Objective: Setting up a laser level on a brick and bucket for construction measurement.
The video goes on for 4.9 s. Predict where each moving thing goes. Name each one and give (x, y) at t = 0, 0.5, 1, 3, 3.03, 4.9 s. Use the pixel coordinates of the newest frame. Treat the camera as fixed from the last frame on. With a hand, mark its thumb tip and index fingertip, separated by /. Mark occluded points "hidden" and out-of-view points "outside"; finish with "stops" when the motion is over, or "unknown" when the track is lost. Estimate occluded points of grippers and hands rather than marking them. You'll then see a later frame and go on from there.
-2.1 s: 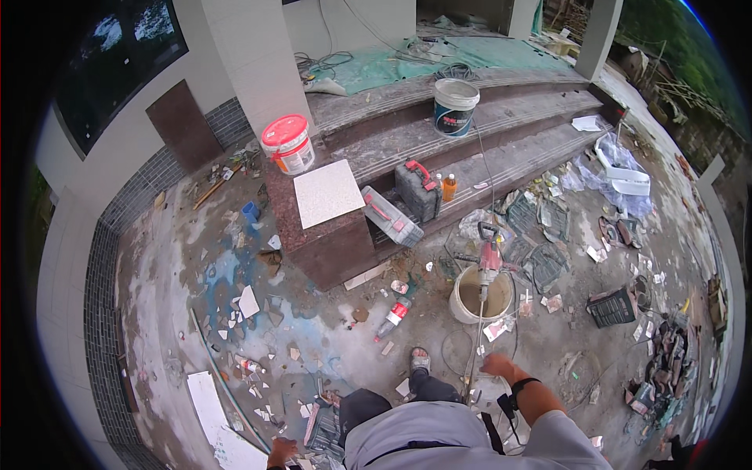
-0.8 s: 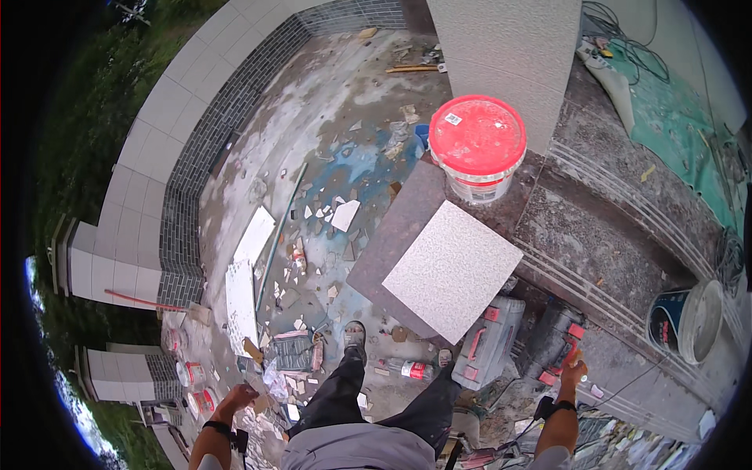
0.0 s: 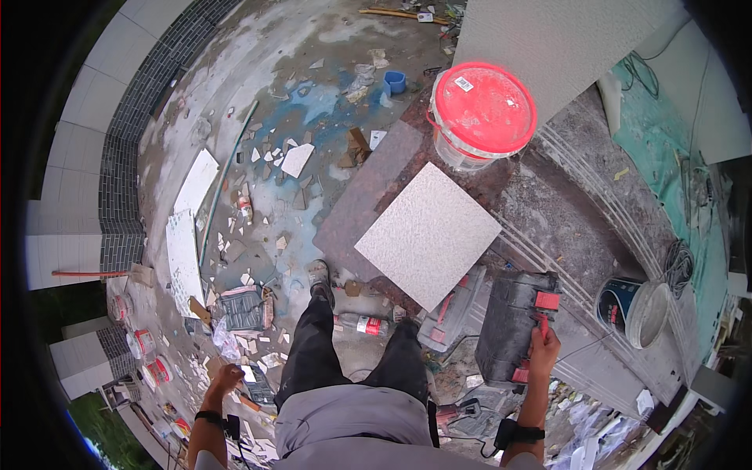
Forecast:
grey toolbox with red latches: (515, 328) (439, 218) (397, 233) (399, 205) stops
red and black laser level: hidden hidden hidden (403, 212) (403, 212) (350, 214)
left hand: (244, 371)/(243, 372) (275, 237)/(277, 238) (315, 241)/(328, 246) (319, 159)/(326, 138) (322, 150)/(333, 128) (325, 182)/(321, 146)
right hand: (537, 330)/(536, 340) (470, 226)/(487, 233) (357, 292)/(370, 287) (428, 265)/(440, 258) (418, 256)/(436, 253) (336, 226)/(382, 206)

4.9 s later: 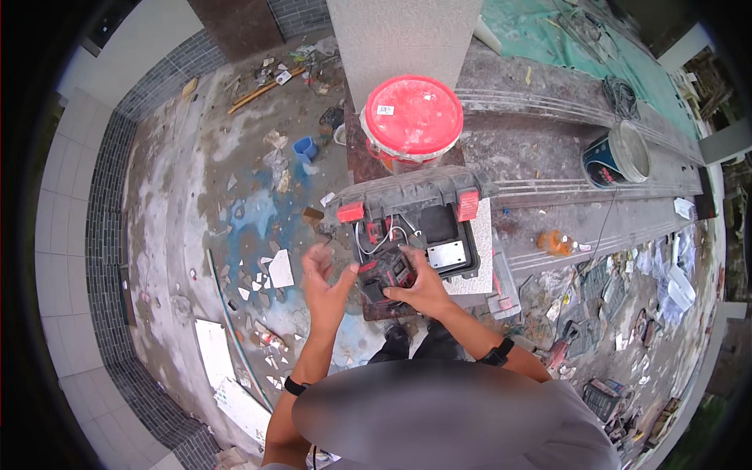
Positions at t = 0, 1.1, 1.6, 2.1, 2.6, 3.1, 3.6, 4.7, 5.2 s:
grey toolbox with red latches: (417, 229) (417, 229) (417, 229) (399, 239) (407, 233) stops
red and black laser level: (385, 275) (343, 335) (349, 340) (338, 348) (353, 350) (353, 351) (355, 353) (347, 362) (344, 366)
left hand: (354, 267)/(323, 243) (333, 333)/(321, 314) (339, 336)/(327, 316) (337, 338)/(325, 319) (345, 343)/(334, 324) (342, 348)/(330, 329) (344, 350)/(333, 331) (336, 365)/(323, 338) (335, 371)/(323, 341)
right hand: (386, 292)/(403, 249) (405, 243)/(401, 233) (392, 255)/(385, 240) (403, 246)/(400, 239) (411, 194)/(407, 189) (428, 205)/(425, 200) (419, 213)/(418, 207) (412, 249)/(415, 240) (391, 249)/(401, 235)

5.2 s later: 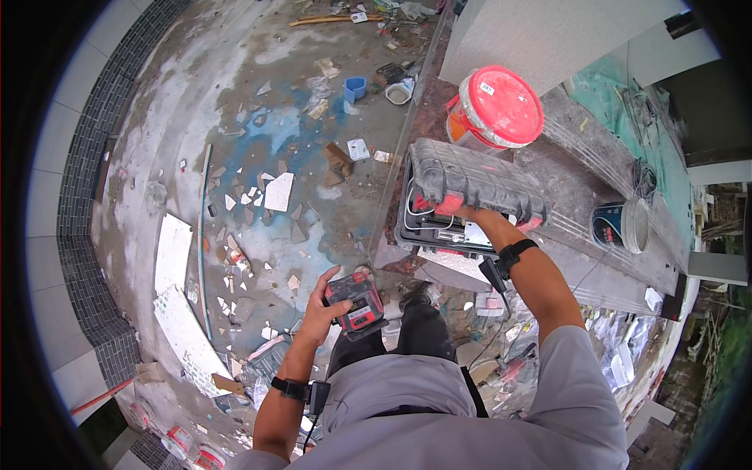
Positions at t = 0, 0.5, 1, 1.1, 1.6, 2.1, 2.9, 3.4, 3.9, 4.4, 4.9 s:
grey toolbox with red latches: (472, 196) (472, 196) (464, 201) (460, 200) (455, 210) (455, 210) hidden hidden hidden hidden hidden
red and black laser level: (355, 303) (345, 316) (382, 349) (385, 352) (372, 358) (308, 410) (237, 467) (199, 441) (164, 437) (167, 459) (170, 464)
red battery pack: hidden (443, 235) (447, 255) (442, 266) (438, 292) (333, 391) (239, 443) (187, 430) (152, 426) (157, 454) (159, 460)
left hand: (351, 305)/(339, 270) (342, 328)/(325, 279) (381, 359)/(355, 314) (385, 362)/(356, 317) (374, 370)/(340, 327) (327, 433)/(282, 381) outside/(212, 453) (209, 457)/(179, 441) (170, 450)/(150, 441) (172, 469)/(161, 464) outside
right hand: (435, 207)/(442, 200) (449, 247)/(456, 221) (454, 257)/(455, 226) (447, 262)/(448, 231) (441, 291)/(436, 264) (355, 407)/(325, 362) (256, 457)/(228, 431) (178, 427)/(203, 419) (146, 421)/(163, 418) (152, 450)/(166, 444) (156, 464)/(165, 462)

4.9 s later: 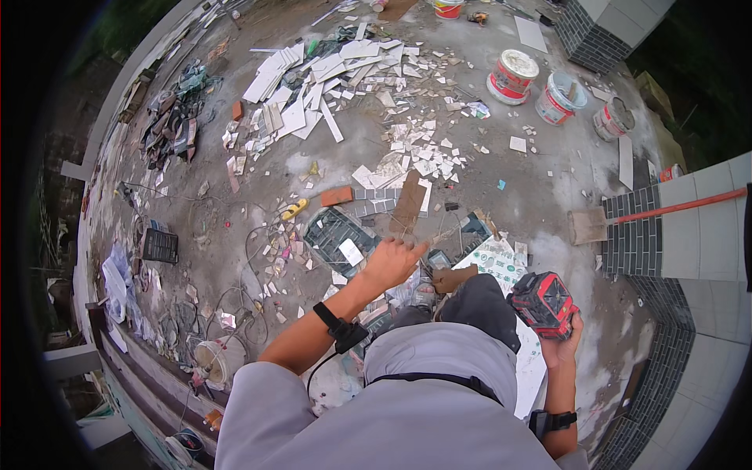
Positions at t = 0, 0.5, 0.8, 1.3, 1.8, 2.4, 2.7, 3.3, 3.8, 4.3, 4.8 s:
red and black laser level: (542, 305) (526, 165) (494, 72) (463, 28) outside outside outside outside outside outside outside
red battery pack: (563, 323) (547, 177) (518, 81) (479, 32) hidden hidden hidden hidden hidden hidden hidden
left hand: (418, 268)/(420, 250) (453, 194)/(457, 187) (469, 52)/(465, 67) (457, 21)/(456, 30) outside outside outside outside outside (431, 0)/(429, 2) (431, 6)/(432, 8)
right hand: (579, 312)/(558, 294) (558, 163)/(539, 158) (521, 72)/(508, 74) (481, 23)/(479, 32) outside outside outside outside outside outside outside

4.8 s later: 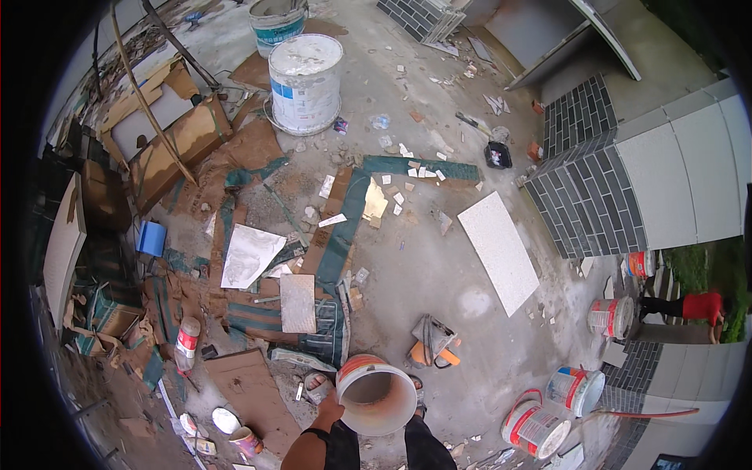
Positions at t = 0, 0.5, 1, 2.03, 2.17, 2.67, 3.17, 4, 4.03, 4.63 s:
red and black laser level: outside (534, 437) (535, 394) (508, 267) (495, 265) (530, 205) (550, 165) (515, 100) (513, 90) (513, 63)
white bucket with red and yellow label: (376, 395) (354, 366) (253, 252) (172, 249) (180, 248) (296, 139) (416, 84) (369, 25) (371, 30) (396, 51)
left hand: (345, 407)/(337, 389) (317, 397)/(304, 383) (228, 297)/(217, 291) (152, 268)/(148, 280) (168, 259)/(161, 271) (306, 134)/(281, 134) (405, 77)/(381, 81) (387, 49)/(381, 35) (389, 54)/(383, 40) (379, 50)/(359, 49)
right hand: outside outside/(521, 469) (534, 409)/(545, 373) (515, 303)/(524, 258) (510, 296)/(521, 253) (523, 291)/(528, 267) (556, 171)/(560, 160) (526, 87)/(543, 106) (520, 76)/(537, 96) (516, 56)/(529, 68)

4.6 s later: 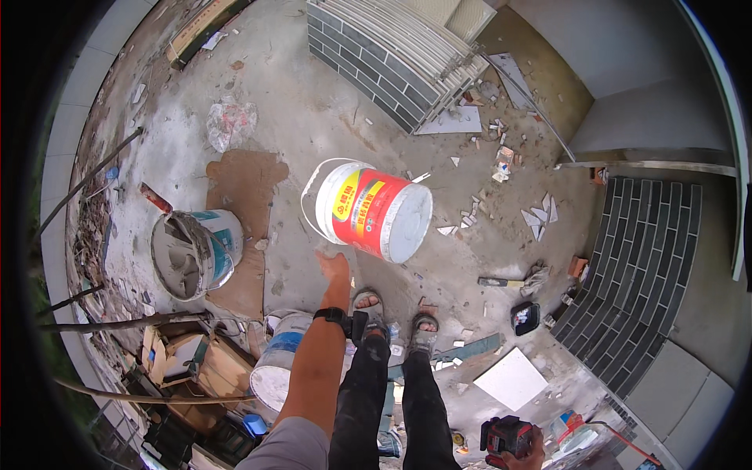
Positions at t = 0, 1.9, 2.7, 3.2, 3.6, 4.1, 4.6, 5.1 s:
red and black laser level: (508, 438) (235, 272) (180, 172) (253, 284) (389, 392) (329, 347) (395, 367) (412, 357)
white bucket with red and yellow label: (371, 211) (488, 231) (400, 323) stops
left hand: (346, 247)/(318, 245) (495, 237)/(490, 231) (407, 318)/(422, 293) (374, 222)/(377, 211) (427, 257)/(429, 244) (369, 166)/(382, 172) (324, 157)/(351, 176) (384, 164)/(402, 161)
right hand: (504, 454)/(534, 428) (202, 246)/(214, 293) (167, 147)/(166, 189) (237, 245)/(238, 286) (361, 359)/(370, 391) (306, 315)/(328, 349) (373, 340)/(382, 370) (386, 335)/(397, 364)

